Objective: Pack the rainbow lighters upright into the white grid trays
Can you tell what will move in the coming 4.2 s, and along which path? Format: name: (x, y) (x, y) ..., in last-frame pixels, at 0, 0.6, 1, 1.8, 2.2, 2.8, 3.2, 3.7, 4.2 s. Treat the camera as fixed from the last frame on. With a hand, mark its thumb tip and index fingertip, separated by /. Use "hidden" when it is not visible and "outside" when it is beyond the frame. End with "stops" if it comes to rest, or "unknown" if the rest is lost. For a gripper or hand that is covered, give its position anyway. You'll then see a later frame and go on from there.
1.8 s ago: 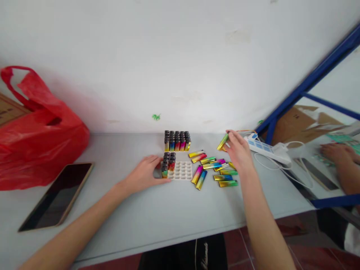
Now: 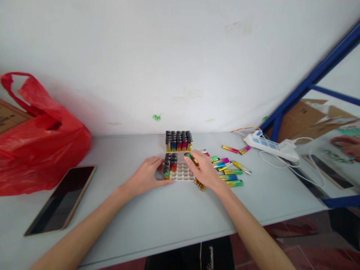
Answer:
green and gold lighter: (192, 159) (178, 170) stops
blue and gold lighter: (220, 165) (220, 165) (220, 165) (213, 160) (203, 152) (196, 158) (196, 160) (197, 161) (183, 166)
right hand: (184, 158)/(189, 165) (177, 171)/(184, 175) (174, 171)/(184, 175) (213, 163)/(215, 161) (201, 144)/(202, 150) (186, 155)/(194, 166) (187, 157)/(193, 166) (188, 158)/(193, 166) (179, 168)/(188, 175)

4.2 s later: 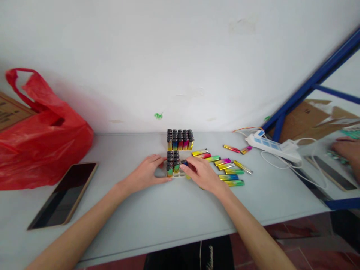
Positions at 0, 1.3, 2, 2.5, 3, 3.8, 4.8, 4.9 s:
blue and gold lighter: (184, 164) (172, 172) stops
blue and gold lighter: (206, 180) (206, 180) (204, 179) (207, 152) (203, 153) (198, 155) (184, 156) (183, 157)
right hand: (180, 166)/(188, 173) (219, 145)/(219, 153) (202, 188)/(209, 169) (205, 150)/(206, 144) unknown

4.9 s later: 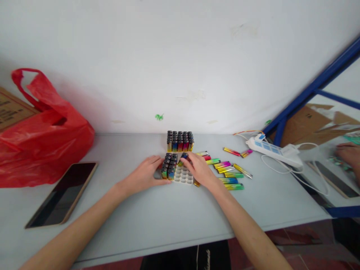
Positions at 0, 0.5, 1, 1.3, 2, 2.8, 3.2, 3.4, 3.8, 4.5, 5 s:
magenta and gold lighter: (246, 153) (246, 153) (246, 153) (246, 153) (246, 153) (246, 153) (246, 153) (246, 153) (236, 162) (196, 148) (194, 159)
right hand: (181, 159)/(184, 163) (200, 150)/(195, 148) (243, 139)/(241, 131) (241, 149)/(237, 146) (253, 156)/(250, 154) (248, 156)/(245, 162) (246, 157)/(244, 165) (244, 156)/(241, 163) (234, 159)/(235, 154) (192, 140)/(194, 150) (186, 156)/(192, 166)

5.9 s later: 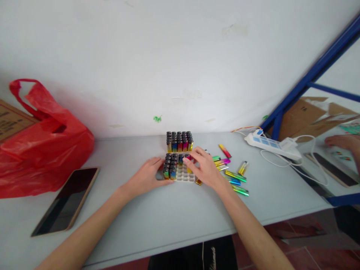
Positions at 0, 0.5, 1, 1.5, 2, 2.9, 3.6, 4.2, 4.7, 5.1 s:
magenta and gold lighter: (188, 162) (184, 162) (180, 162) stops
silver and gold lighter: (200, 153) (200, 153) (200, 153) (200, 153) (200, 153) (201, 148) (201, 148) (198, 154) (196, 154) (186, 165)
right hand: (184, 158)/(189, 165) (180, 164)/(185, 168) (178, 165)/(186, 168) (217, 140)/(215, 147) (213, 141)/(211, 150) (205, 150)/(205, 148) (196, 143)/(198, 153) (189, 150)/(199, 162) (189, 154)/(192, 160) (184, 165)/(185, 168)

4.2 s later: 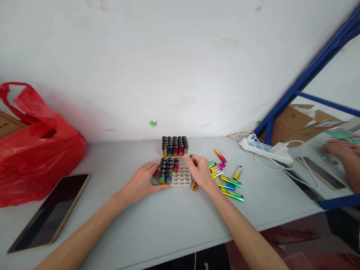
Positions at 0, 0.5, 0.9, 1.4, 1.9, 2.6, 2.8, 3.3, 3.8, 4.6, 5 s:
silver and gold lighter: (193, 160) (191, 159) (181, 170) (176, 171) stops
magenta and gold lighter: (218, 167) (218, 167) (218, 167) (218, 167) (218, 167) (218, 167) (218, 166) (221, 147) (197, 156) (192, 165) (189, 162)
right hand: (185, 155)/(194, 168) (185, 159)/(187, 166) (179, 171)/(180, 174) (195, 159)/(196, 164) (226, 148)/(224, 147) (222, 162)/(219, 160) (222, 170)/(218, 165) (222, 147)/(224, 145) (189, 153)/(194, 163) (185, 162)/(191, 172) (184, 162)/(183, 164)

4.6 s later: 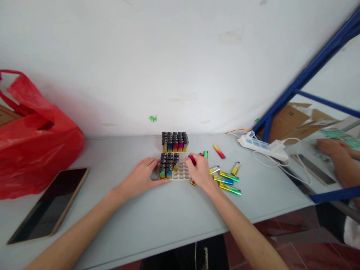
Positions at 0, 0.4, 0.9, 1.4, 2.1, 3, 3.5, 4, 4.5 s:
magenta and gold lighter: (192, 160) (190, 157) (179, 168) (176, 170) (176, 170) (176, 170) (176, 170) (176, 170) hidden
green and gold lighter: (230, 189) (230, 189) (230, 189) (233, 185) (236, 182) (193, 161) (191, 162) (192, 159) (180, 169)
right hand: (185, 157)/(191, 167) (184, 157)/(183, 159) (179, 170)/(177, 169) (199, 163)/(201, 169) (241, 175)/(239, 173) (184, 158)/(192, 169) (181, 159)/(192, 170) (184, 158)/(183, 162) (178, 172)/(178, 169)

